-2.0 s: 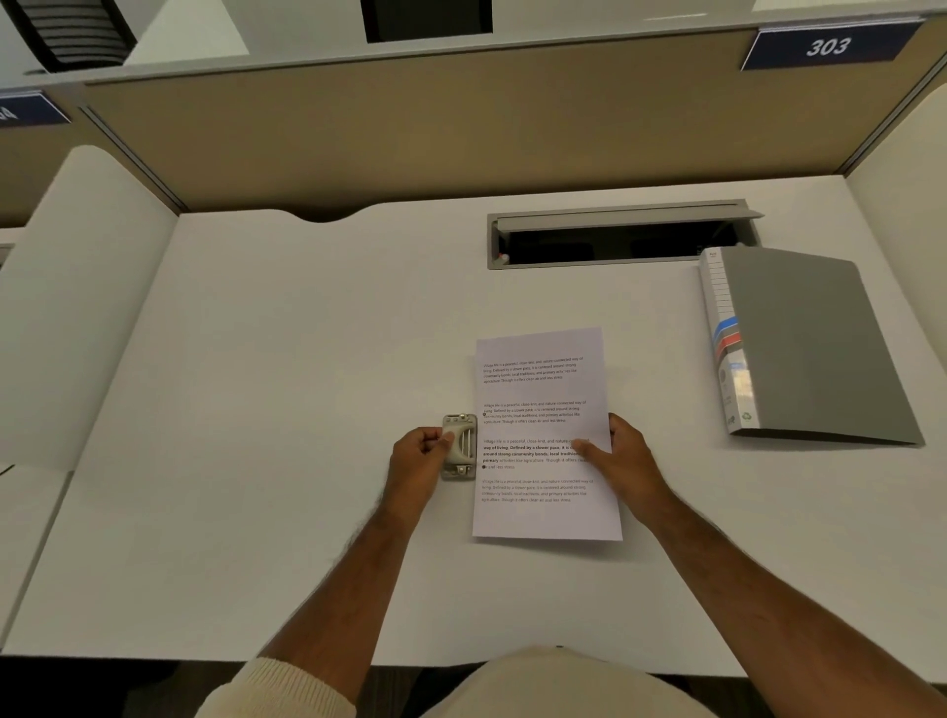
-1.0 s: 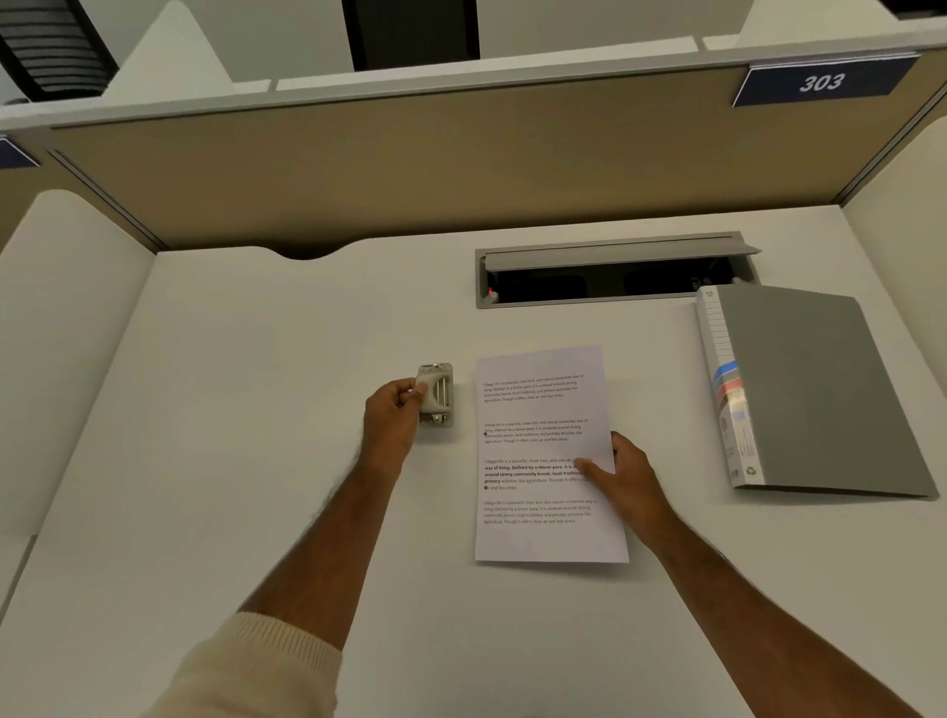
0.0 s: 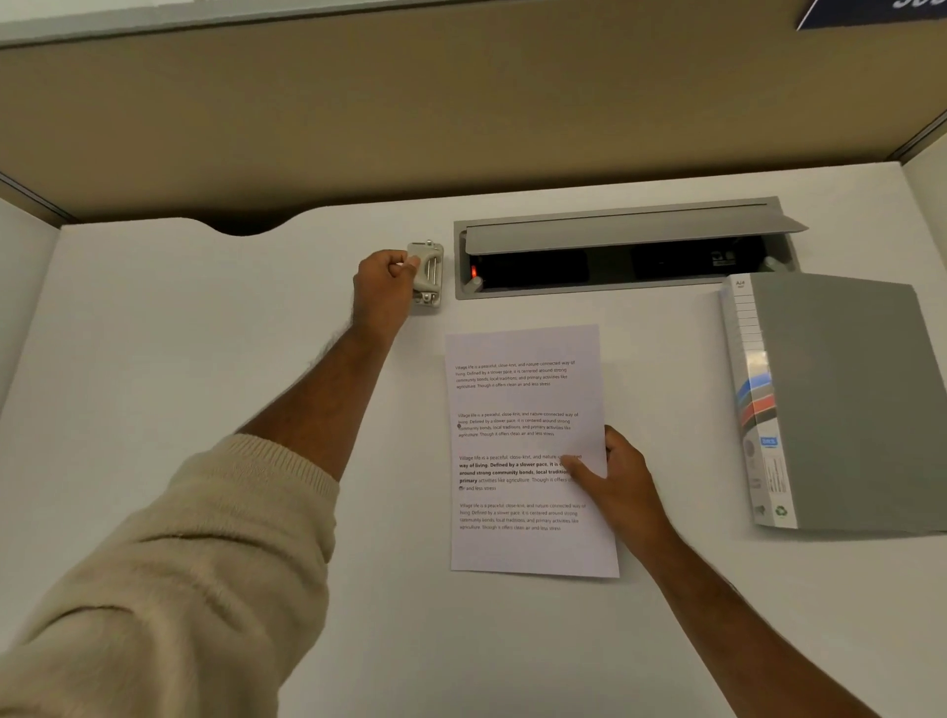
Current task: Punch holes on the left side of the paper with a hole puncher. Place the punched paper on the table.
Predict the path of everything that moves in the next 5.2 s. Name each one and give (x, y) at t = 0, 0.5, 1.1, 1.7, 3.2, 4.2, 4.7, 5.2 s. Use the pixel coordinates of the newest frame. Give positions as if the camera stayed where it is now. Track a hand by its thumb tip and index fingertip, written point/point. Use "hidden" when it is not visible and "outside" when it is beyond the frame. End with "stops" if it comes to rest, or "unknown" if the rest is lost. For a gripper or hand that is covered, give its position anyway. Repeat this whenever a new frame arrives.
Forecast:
printed white paper: (528, 449) (527, 449) (529, 455) (519, 531) (531, 564) (428, 539) (329, 543) (234, 541)
left hand: (411, 259)/(415, 267) (411, 252)/(413, 260) (421, 329)/(423, 340) (465, 531)/(468, 499) (477, 590)/(481, 577) (378, 572)/(370, 535) (278, 564)/(274, 533) (184, 560)/(180, 537)
right hand: (566, 455)/(575, 434) (565, 456)/(573, 435) (567, 465)/(577, 437) (564, 549)/(577, 512) (574, 590)/(585, 554) (462, 579)/(488, 531) (374, 580)/(395, 541) (294, 585)/(304, 544)

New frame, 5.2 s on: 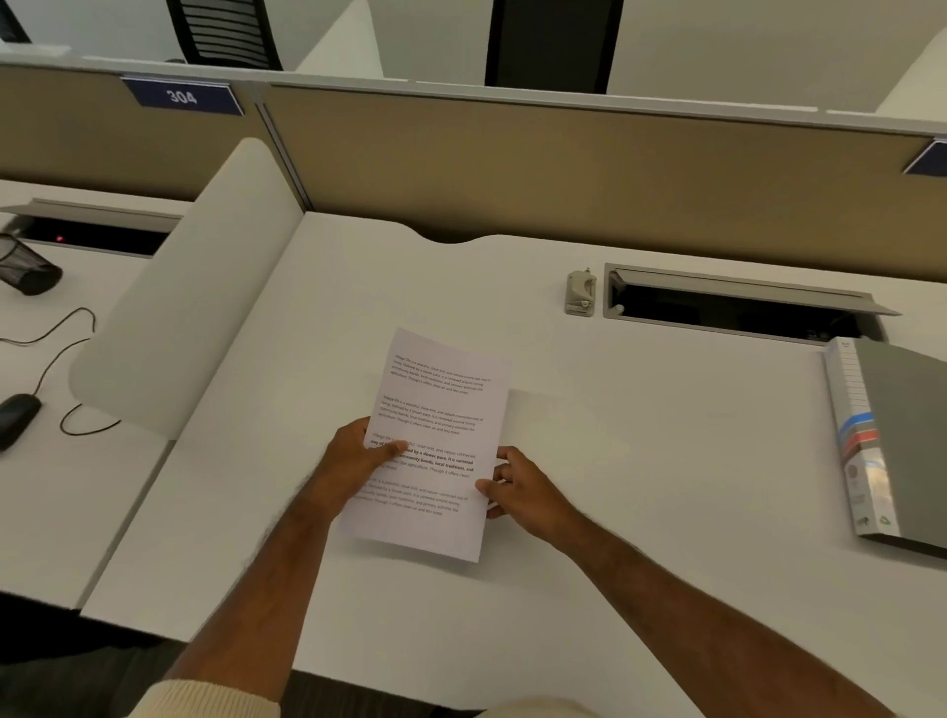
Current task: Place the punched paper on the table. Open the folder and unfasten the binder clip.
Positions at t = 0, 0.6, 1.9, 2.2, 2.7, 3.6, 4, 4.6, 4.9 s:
printed white paper: (432, 443) (380, 418) (366, 429) stops
left hand: (405, 441)/(398, 427) (356, 418)/(347, 408) (385, 425)/(364, 404) (441, 445)/(420, 415) (541, 462)/(522, 421) (690, 529)/(672, 477) (717, 545)/(693, 492) stops
right hand: (479, 483)/(484, 459) (414, 466)/(420, 427) (475, 477)/(481, 444) (520, 478)/(533, 443) (632, 506)/(641, 466) (797, 572)/(811, 546) (888, 570)/(903, 567) (944, 525)/(941, 526) (938, 528)/outside

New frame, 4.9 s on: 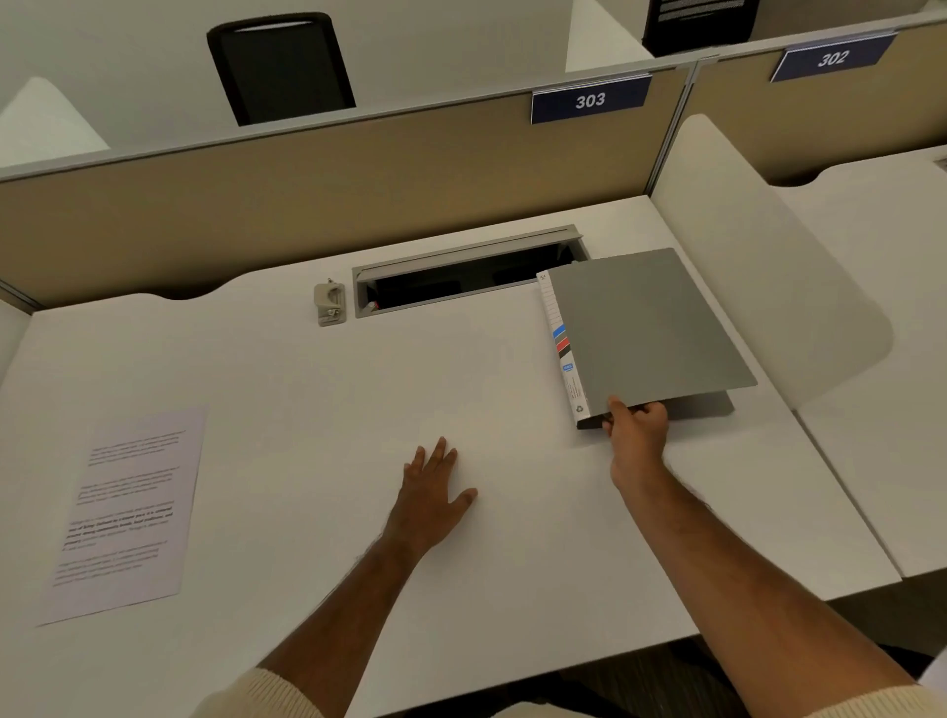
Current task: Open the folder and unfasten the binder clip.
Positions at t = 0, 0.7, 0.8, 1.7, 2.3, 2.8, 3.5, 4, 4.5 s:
grey ring binder folder: (639, 335) (586, 357) (567, 370) (492, 403) (464, 415) (414, 447) (381, 459) stops
left hand: (471, 485)/(450, 447) (473, 453)/(449, 434) (468, 447)/(447, 432) (352, 383)/(369, 383) (309, 437)/(326, 425) (235, 477)/(249, 464) (215, 501)/(171, 465) (321, 481)/(311, 451) (390, 445)/(393, 415)
right hand: (612, 400)/(628, 398) (543, 444)/(557, 433) (530, 454)/(545, 442) (457, 501)/(464, 487) (463, 458)/(476, 464) (435, 465)/(449, 469) (408, 490)/(401, 470) stops

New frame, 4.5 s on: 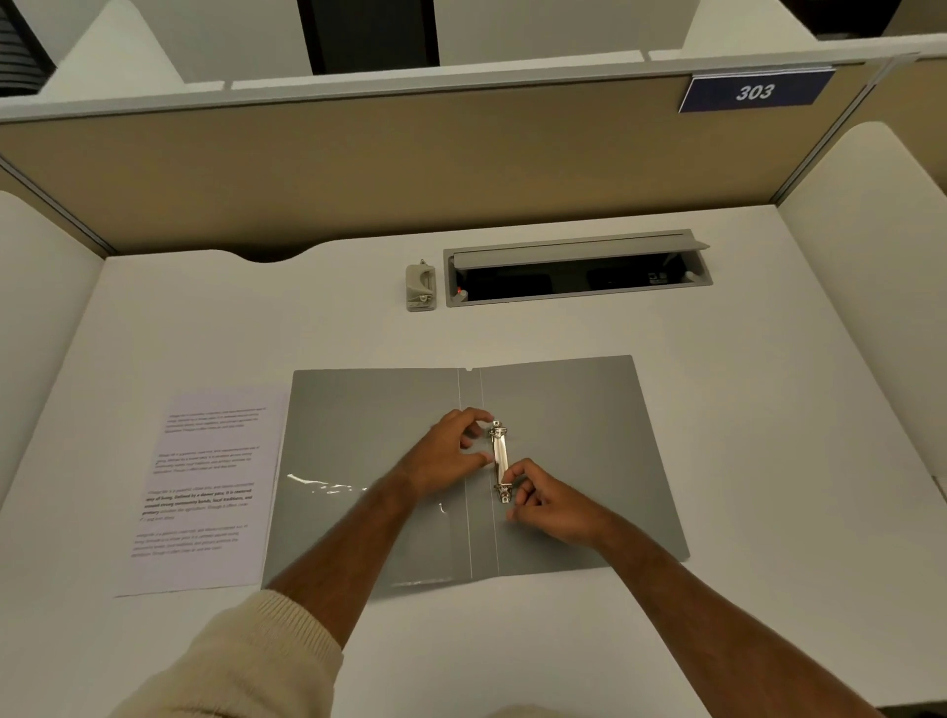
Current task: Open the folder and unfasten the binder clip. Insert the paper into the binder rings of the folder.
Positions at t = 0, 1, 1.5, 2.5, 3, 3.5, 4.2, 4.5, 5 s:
left hand: (491, 459)/(494, 425) (496, 456)/(497, 441) (503, 452)/(491, 443) (443, 481)/(443, 440) (303, 493)/(282, 465) (191, 543)/(130, 546) (187, 550)/(116, 572) (189, 549)/(133, 562) (180, 539)/(146, 536)
right hand: (514, 511)/(506, 487) (520, 515)/(511, 501) (528, 508)/(518, 499) (522, 502)/(511, 486) (510, 504)/(513, 473) (506, 500)/(519, 467) (513, 507)/(523, 472) (518, 507)/(528, 472) (519, 513)/(527, 481)

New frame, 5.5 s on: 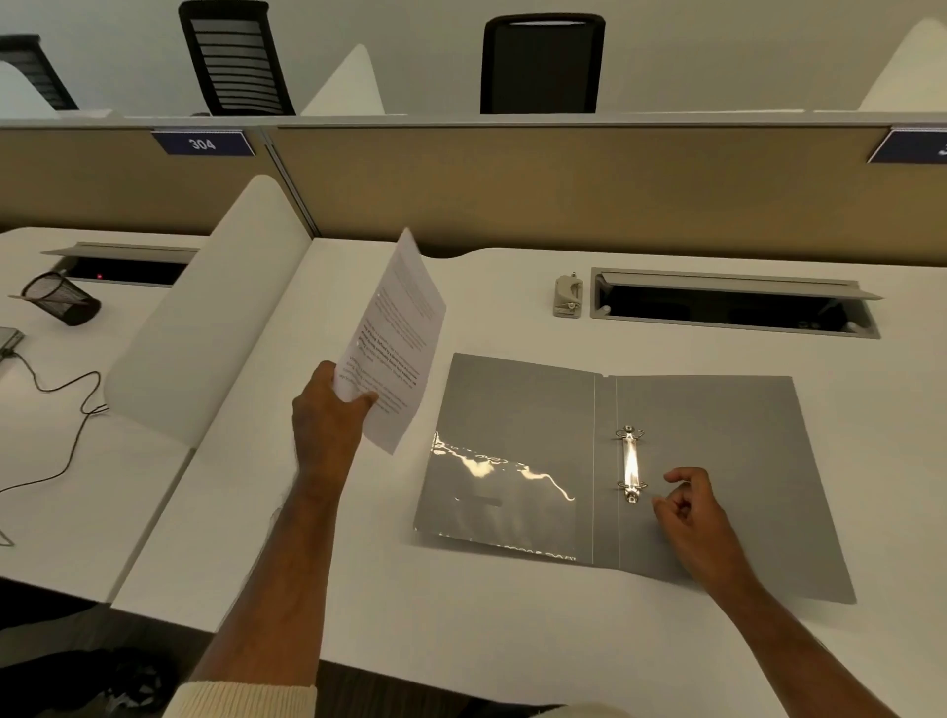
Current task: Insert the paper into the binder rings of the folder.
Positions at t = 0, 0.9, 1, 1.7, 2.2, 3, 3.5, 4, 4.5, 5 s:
printed white paper: (392, 343) (653, 368) (670, 391) (729, 441) (735, 452) (714, 454) (717, 454) (721, 456) (720, 449) (713, 450)
left hand: (378, 392)/(346, 383) (600, 441)/(575, 407) (613, 458)/(588, 424) (645, 498)/(627, 483) (653, 499)/(634, 476) (640, 476)/(636, 481) (638, 482)/(633, 486) (635, 486)/(633, 486) (614, 437)/(614, 429) (635, 422)/(634, 428)
right hand: (658, 505)/(666, 485) (684, 419)/(673, 401) (692, 430)/(693, 408) (754, 455)/(769, 445) (767, 457)/(782, 443) (745, 454)/(758, 440) (747, 456)/(761, 440) (752, 456)/(762, 441) (749, 448)/(761, 435) (747, 444)/(755, 431)

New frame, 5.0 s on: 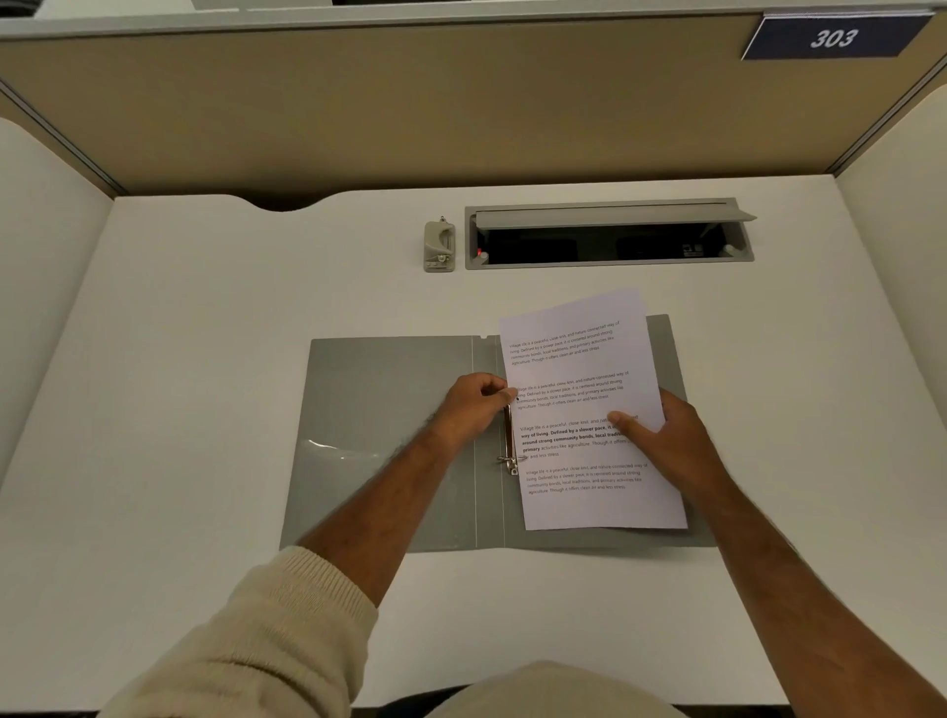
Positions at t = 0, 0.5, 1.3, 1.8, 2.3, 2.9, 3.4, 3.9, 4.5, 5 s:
left hand: (511, 391)/(512, 396) (510, 393)/(508, 399) (517, 387)/(524, 389) (507, 427)/(494, 396) (505, 457)/(493, 389) (507, 454)/(496, 389) (507, 453)/(497, 390) (511, 459)/(499, 390) (521, 469)/(507, 397) (527, 486)/(511, 413)
right hand: (614, 409)/(624, 393) (615, 410)/(624, 393) (617, 420)/(627, 405) (622, 437)/(651, 417) (534, 461)/(538, 406) (527, 460)/(528, 397) (525, 459)/(528, 396) (524, 459)/(529, 406) (598, 502)/(620, 467) (632, 528)/(677, 512)

